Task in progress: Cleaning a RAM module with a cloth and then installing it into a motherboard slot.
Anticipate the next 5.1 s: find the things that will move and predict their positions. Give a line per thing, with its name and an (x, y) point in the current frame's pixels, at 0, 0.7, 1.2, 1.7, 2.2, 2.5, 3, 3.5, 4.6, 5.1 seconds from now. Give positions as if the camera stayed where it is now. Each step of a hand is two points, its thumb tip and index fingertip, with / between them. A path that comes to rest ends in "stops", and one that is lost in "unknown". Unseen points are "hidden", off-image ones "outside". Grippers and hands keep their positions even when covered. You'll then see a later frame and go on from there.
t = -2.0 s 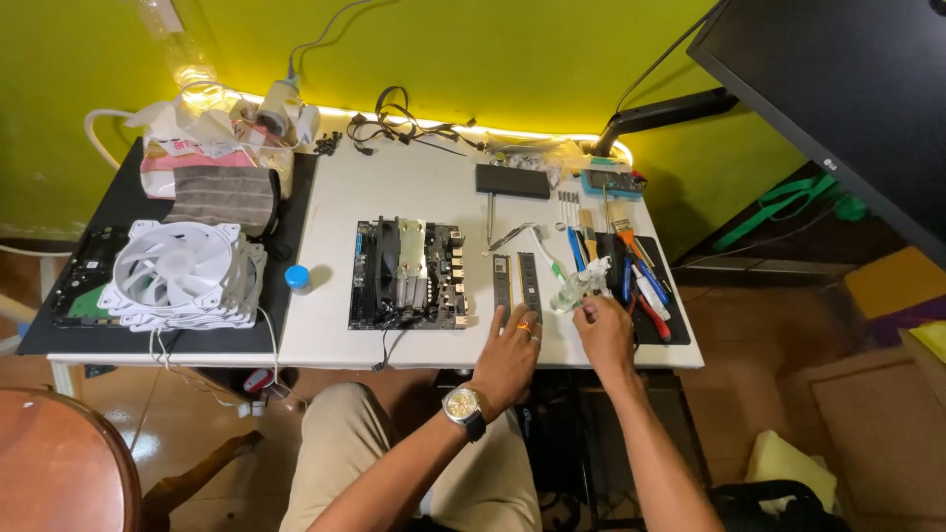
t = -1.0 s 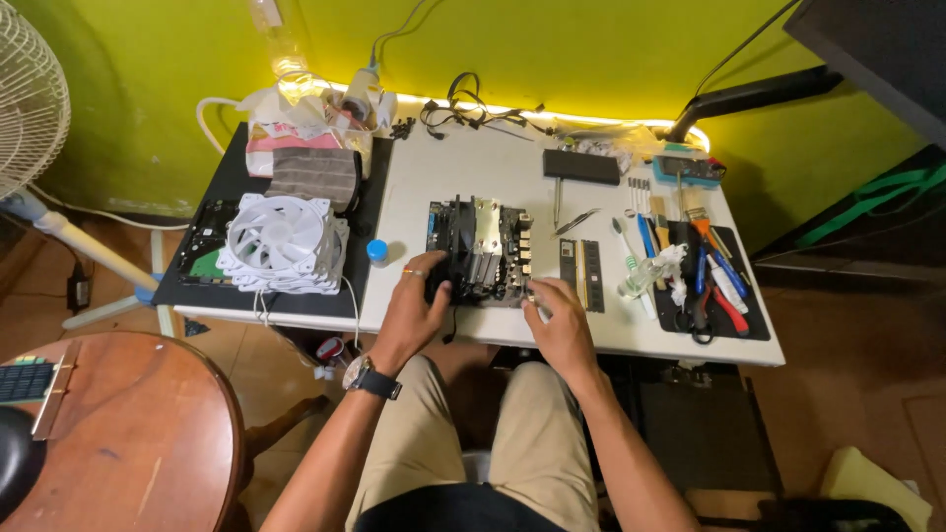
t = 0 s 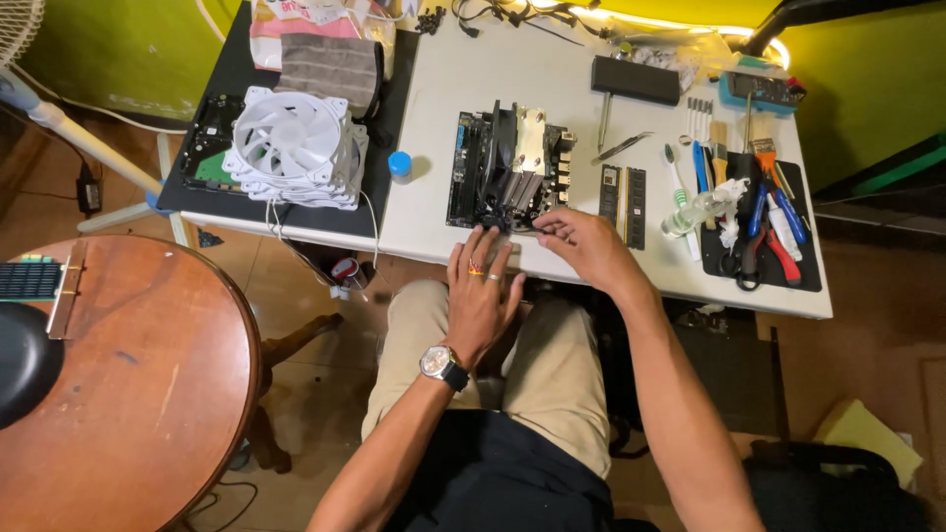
right hand: (541, 240)/(537, 224) (541, 220)/(533, 211) (547, 218)/(537, 210) (543, 227)/(540, 219) (543, 225)/(539, 221) (539, 223)/(534, 214) (547, 222)/(542, 214) (545, 225)/(541, 218) stops

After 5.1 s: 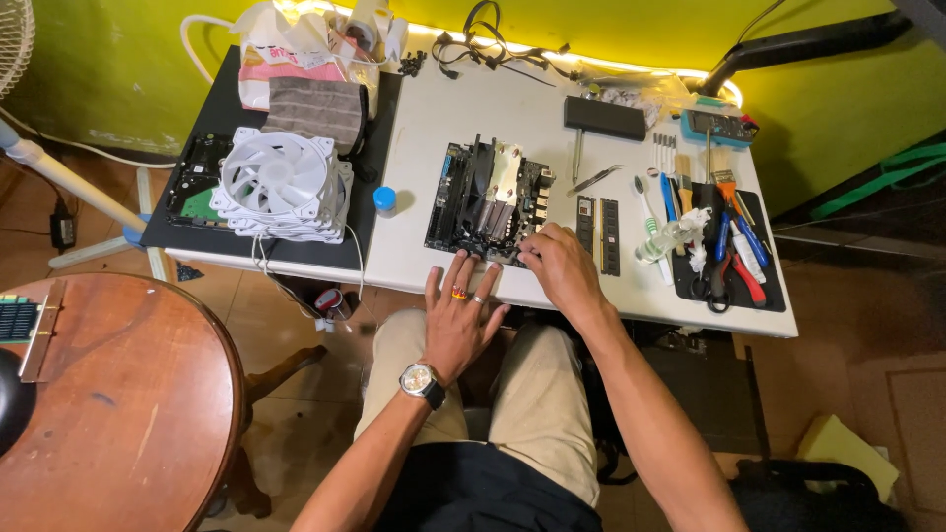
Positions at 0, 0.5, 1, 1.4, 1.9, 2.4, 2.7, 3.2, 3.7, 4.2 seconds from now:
black motherboard with tower CPU cooler: (489, 201) (488, 201) (487, 200) (492, 199) (513, 207) (512, 208) (510, 206) (513, 210) (507, 219) (510, 207)
left hand: (508, 306)/(497, 266) (506, 306)/(498, 266) (513, 317)/(519, 265) (520, 313)/(510, 261) (477, 273)/(465, 250) (452, 265)/(455, 244) (455, 259)/(452, 247) (459, 268)/(455, 253) (475, 307)/(490, 282) (490, 275)/(467, 247)
right hand: (522, 259)/(522, 253) (520, 257)/(518, 253) (542, 250)/(523, 248) (521, 254)/(518, 249) (508, 254)/(496, 243) (475, 238)/(469, 230) (469, 228)/(468, 226) (472, 239)/(471, 238) (507, 278)/(511, 272) (536, 261)/(537, 248)

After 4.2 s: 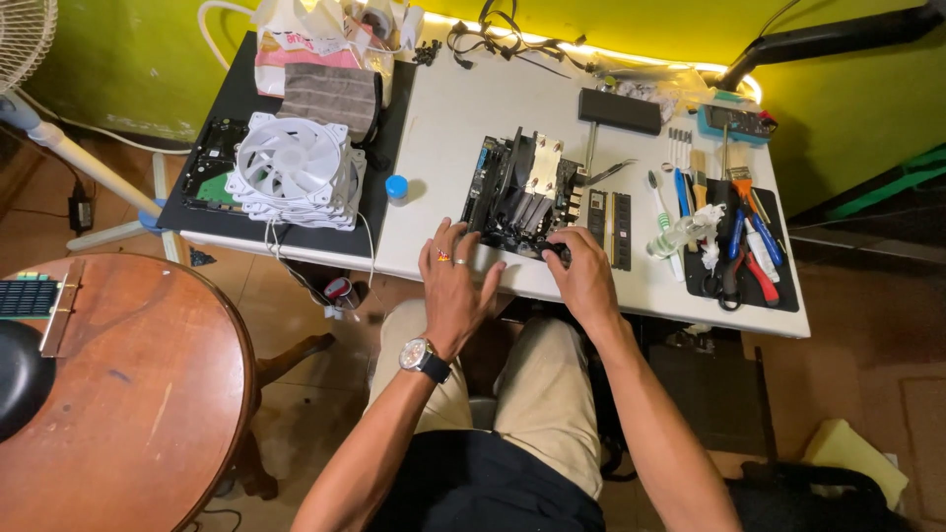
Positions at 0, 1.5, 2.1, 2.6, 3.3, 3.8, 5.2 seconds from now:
left hand: (501, 264)/(478, 235) (494, 248)/(474, 201) (490, 255)/(471, 217) (474, 263)/(450, 239) (460, 254)/(439, 224) (470, 259)/(445, 222) (472, 230)/(456, 218)
right hand: (546, 252)/(548, 239) (558, 264)/(570, 244) (571, 260)/(574, 245) (563, 252)/(567, 236) (531, 266)/(529, 244) (547, 259)/(550, 240) (580, 249)/(579, 246)

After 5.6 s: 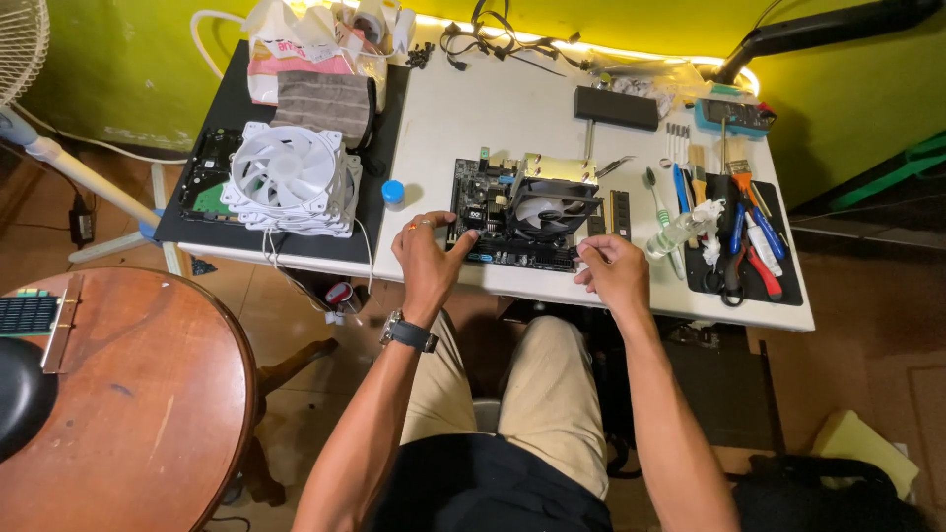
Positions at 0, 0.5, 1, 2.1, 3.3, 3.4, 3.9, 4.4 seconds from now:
black RAM stick with white label: (597, 222) (597, 222) (597, 222) (621, 239) (582, 347) (583, 350) (589, 350) (591, 351)
left hand: (472, 236)/(452, 221) (472, 234)/(463, 237) (473, 233)/(463, 236) (452, 226)/(451, 226) (554, 326)/(565, 318) (546, 321)/(561, 311) (549, 314)/(559, 314) (541, 295)/(551, 290)
right hand: (583, 250)/(581, 245) (586, 248)/(584, 247) (585, 250)/(581, 252) (630, 260)/(627, 258) (589, 389)/(583, 375) (591, 392)/(589, 378) (605, 392)/(602, 383) (607, 389)/(602, 380)

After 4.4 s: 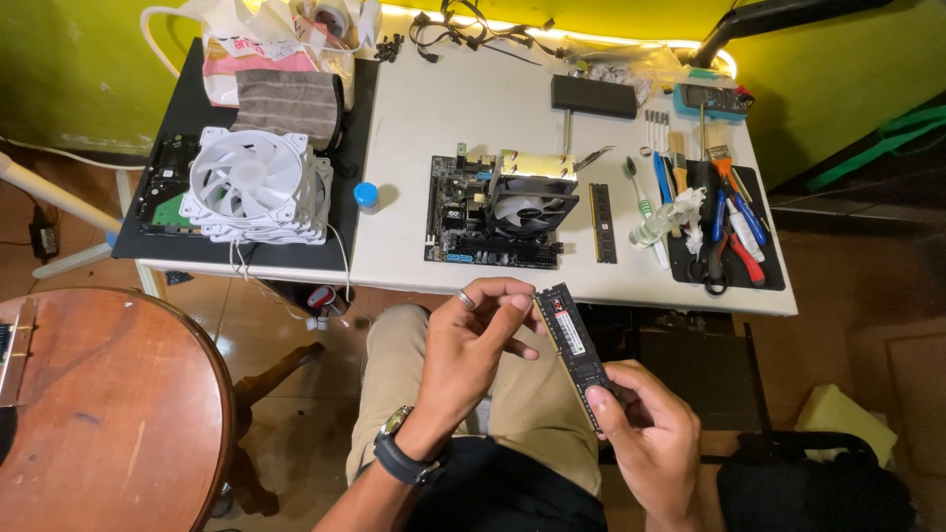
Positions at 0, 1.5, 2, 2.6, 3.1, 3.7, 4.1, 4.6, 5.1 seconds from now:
black RAM stick with white label: (575, 359) (693, 349) (705, 335) (631, 223) (640, 213) (632, 246) (625, 264) (597, 245) (559, 239)
left hand: (522, 300)/(532, 294) (557, 330)/(569, 262) (560, 326)/(573, 249) (532, 233)/(533, 167) (546, 222)/(548, 163) (583, 248)/(606, 241) (592, 268)/(615, 258) (565, 254)/(590, 239) (532, 251)/(551, 228)
right hand: (594, 392)/(589, 382) (774, 440)/(779, 355) (775, 417)/(805, 328) (709, 270)/(733, 227) (712, 252)/(737, 207) (690, 221)/(698, 180) (682, 221)/(696, 171) (814, 178)/(805, 157) (687, 218)/(695, 197)

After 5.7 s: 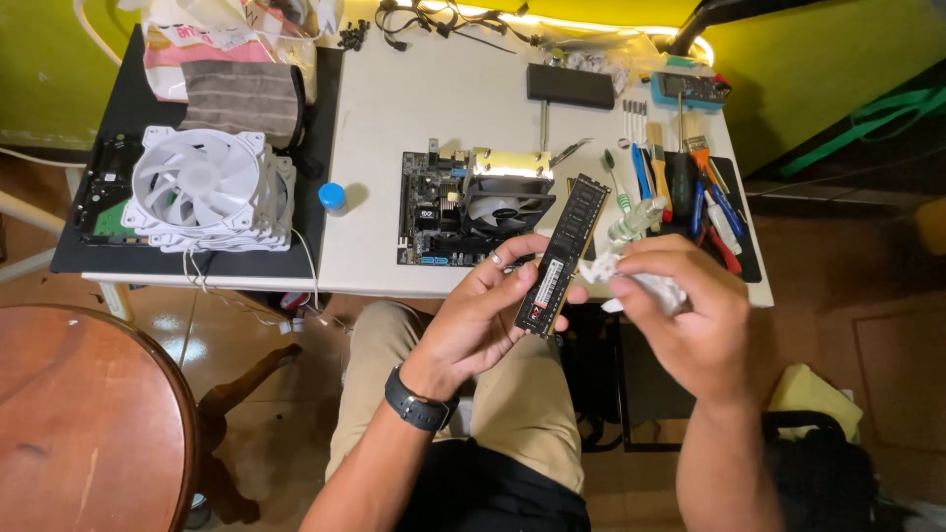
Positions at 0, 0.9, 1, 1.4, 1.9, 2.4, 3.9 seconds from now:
black RAM stick with white label: (562, 256) (564, 266) (566, 267) (559, 271) (504, 264) (525, 269) (589, 302)
crumpled white tissue: (636, 282) (608, 286) (617, 275) (674, 257) (585, 363) (594, 374) (627, 333)
left hand: (531, 272)/(553, 245) (533, 275)/(557, 251) (534, 277)/(558, 252) (529, 287)/(549, 260) (528, 290)/(539, 252) (544, 297)/(564, 258) (561, 298)/(585, 280)
right hand: (607, 282)/(615, 273) (591, 283)/(583, 277) (608, 274)/(599, 267) (668, 243)/(659, 231) (585, 367)/(573, 354) (593, 382)/(583, 366) (629, 335)/(628, 312)

